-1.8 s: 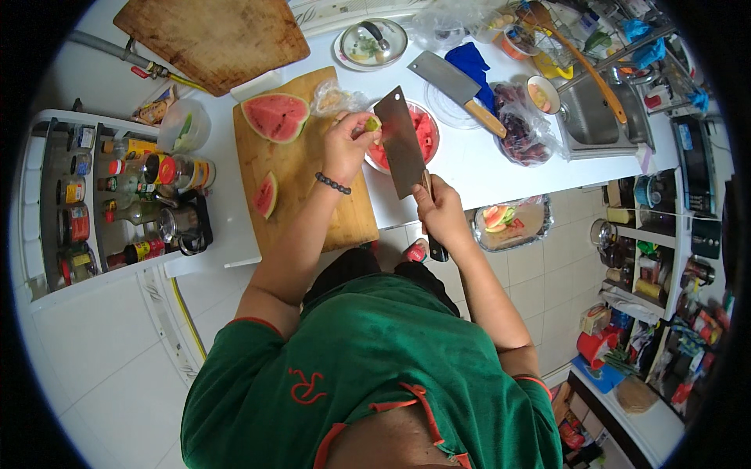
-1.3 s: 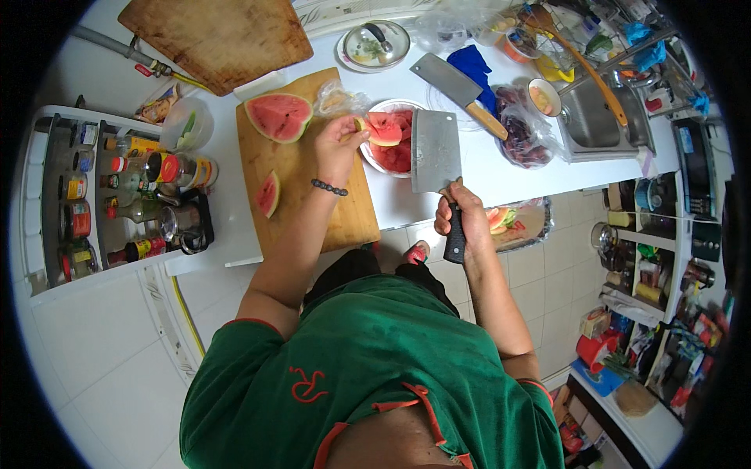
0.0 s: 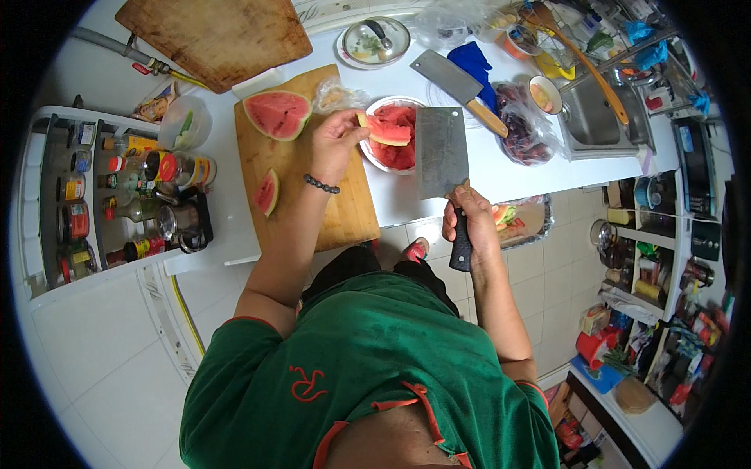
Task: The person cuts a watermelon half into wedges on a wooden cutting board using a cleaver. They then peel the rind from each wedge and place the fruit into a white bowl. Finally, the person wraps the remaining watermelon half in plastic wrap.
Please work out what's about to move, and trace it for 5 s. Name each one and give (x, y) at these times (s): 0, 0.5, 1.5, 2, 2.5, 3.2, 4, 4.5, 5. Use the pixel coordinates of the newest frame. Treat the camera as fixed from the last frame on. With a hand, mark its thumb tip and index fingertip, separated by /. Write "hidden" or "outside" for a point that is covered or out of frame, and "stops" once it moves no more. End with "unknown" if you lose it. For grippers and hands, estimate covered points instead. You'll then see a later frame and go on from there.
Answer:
black-handled cleaver: (446, 172) (441, 173) (413, 163) (408, 166) (448, 162) (436, 168) (417, 166) (427, 162) (441, 179)
left hand: (365, 132)/(363, 113) (371, 131)/(365, 114) (381, 137)/(376, 120) (381, 137)/(379, 120) (364, 136)/(357, 118) (388, 144)/(382, 127) (385, 146)/(381, 131) (363, 144)/(357, 130) (366, 142)/(361, 129)
right hand: (459, 186)/(454, 201) (459, 188)/(455, 205) (424, 204)/(431, 204) (418, 206)/(430, 210) (452, 199)/(460, 200) (444, 206)/(448, 206) (426, 205)/(436, 208) (437, 202)/(446, 201) (446, 206)/(447, 209)

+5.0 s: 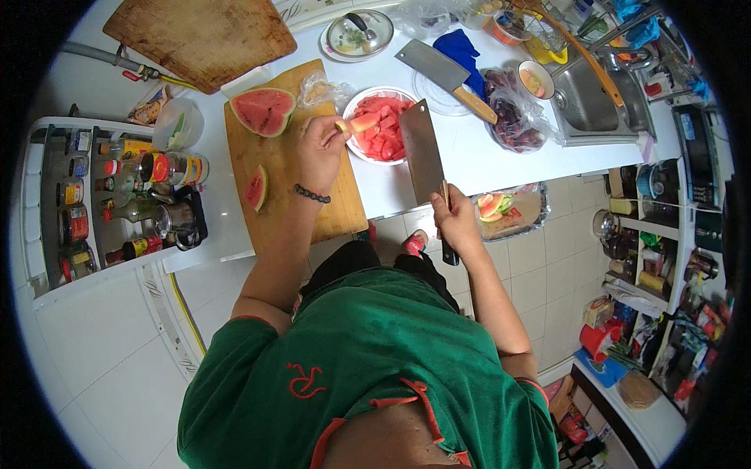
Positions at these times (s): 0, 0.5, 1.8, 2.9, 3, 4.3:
black-handled cleaver: (426, 168) (527, 177) (403, 133) (387, 156) (389, 157) (412, 149)
long watermelon wedge: (359, 123) (469, 193) hidden hidden hidden hidden
small watermelon wedge: (256, 189) (256, 189) (255, 183) (285, 185) (285, 187) (360, 126)
left hand: (348, 133)/(342, 121) (459, 197)/(459, 179) (263, 182)/(259, 178) (286, 201)/(270, 187) (286, 201)/(269, 187) (361, 129)/(357, 116)
right hand: (431, 195)/(433, 198) (519, 216)/(524, 221) (436, 157)/(446, 151) (398, 186)/(404, 189) (400, 188)/(406, 190) (417, 186)/(424, 186)

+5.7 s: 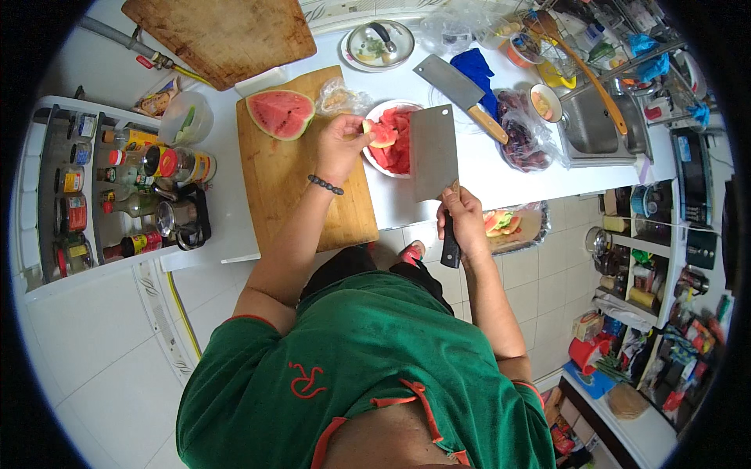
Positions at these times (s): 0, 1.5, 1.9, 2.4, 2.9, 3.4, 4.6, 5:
black-handled cleaver: (437, 171) (418, 164) (409, 170) (430, 171) (450, 157) (442, 170) (474, 186) (420, 172)
small watermelon wedge: (379, 135) (386, 138) (386, 136) (375, 141) (367, 143) (360, 145) hidden hidden
left hand: (372, 134)/(364, 122) (388, 143)/(381, 131) (389, 144)/(384, 132) (364, 140)/(358, 129) (351, 138)/(347, 130) (344, 143)/(337, 135) (394, 193)/(388, 195) (346, 193)/(341, 201)
right hand: (446, 189)/(441, 201) (427, 204)/(432, 205) (420, 209)/(432, 212) (438, 206)/(449, 208) (457, 194)/(467, 198) (460, 205)/(468, 201) (485, 225)/(486, 220) (436, 214)/(443, 210)

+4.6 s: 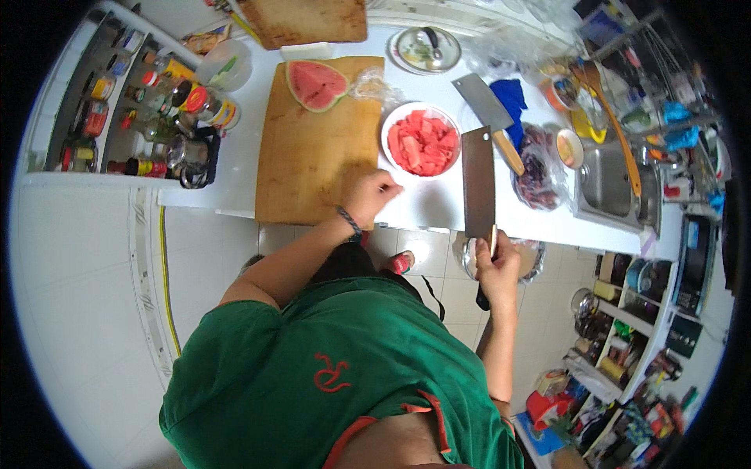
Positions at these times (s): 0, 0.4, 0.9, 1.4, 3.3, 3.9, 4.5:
black-handled cleaver: (479, 203) (432, 175) (442, 194) (450, 185) (321, 124) (335, 137) (363, 150)
large watermelon chunk: (316, 84) (316, 84) (316, 84) (316, 84) (305, 114) (295, 118) (306, 75)
left hand: (400, 190)/(394, 191) (354, 177)/(348, 183) (314, 164)/(315, 148) (316, 163)/(316, 151) (292, 117)/(292, 102) (282, 121)/(286, 109) (282, 83)/(285, 78)
right hand: (480, 243)/(482, 239) (435, 219)/(443, 218) (440, 231)/(447, 232) (447, 221)/(458, 227) (321, 149)/(332, 154) (331, 161)/(342, 167) (356, 180)/(363, 186)

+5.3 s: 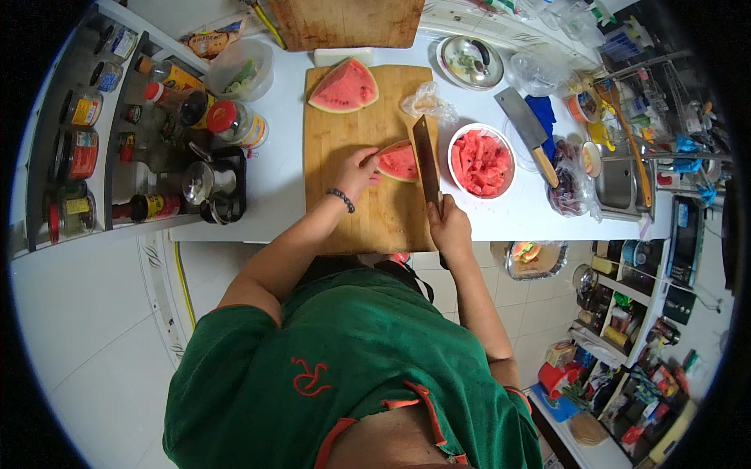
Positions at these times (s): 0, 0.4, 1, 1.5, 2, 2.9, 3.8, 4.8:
black-handled cleaver: (428, 176) (419, 175) (408, 171) (400, 172) (399, 171) (387, 174) (447, 183) (509, 219)
triangular watermelon piece: (398, 162) (395, 162) (395, 160) (388, 159) (384, 167) (374, 168) (363, 171) (363, 171)
left hand: (379, 158)/(378, 152) (380, 163)/(379, 155) (375, 166)/(375, 157) (372, 165)/(371, 157) (373, 169)/(373, 162) (371, 167)/(370, 163) (412, 167)/(410, 159) (440, 188)/(437, 171)
right hand: (433, 204)/(442, 208) (425, 214)/(436, 218) (412, 205)/(423, 207) (409, 210)/(421, 214) (404, 202)/(417, 205) (395, 207)/(408, 210) (450, 217)/(455, 226) (500, 247)/(501, 257)

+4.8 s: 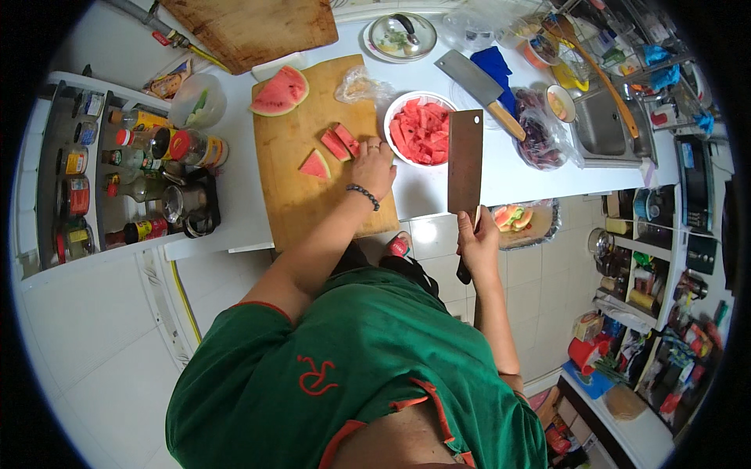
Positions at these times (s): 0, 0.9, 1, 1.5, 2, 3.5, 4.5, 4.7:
black-handled cleaver: (465, 181) (449, 158) (449, 158) (453, 155) (453, 155) (538, 193) (481, 160) (485, 161)
short watermelon slice: (368, 145) (423, 134) (425, 133) (423, 131) (421, 126) (499, 214) hidden hidden
left hand: (394, 167)/(386, 150) (419, 140)/(420, 125) (422, 139)/(420, 124) (422, 134)/(419, 118) (421, 130)/(419, 112) (503, 217)/(506, 208) (327, 178)/(324, 152) (321, 178)/(319, 163)
right hand: (461, 213)/(465, 224) (446, 189)/(453, 196) (448, 189)/(456, 196) (452, 190)/(461, 196) (454, 191)/(462, 197) (524, 226)/(523, 234) (481, 192)/(484, 201) (482, 190)/(485, 200)

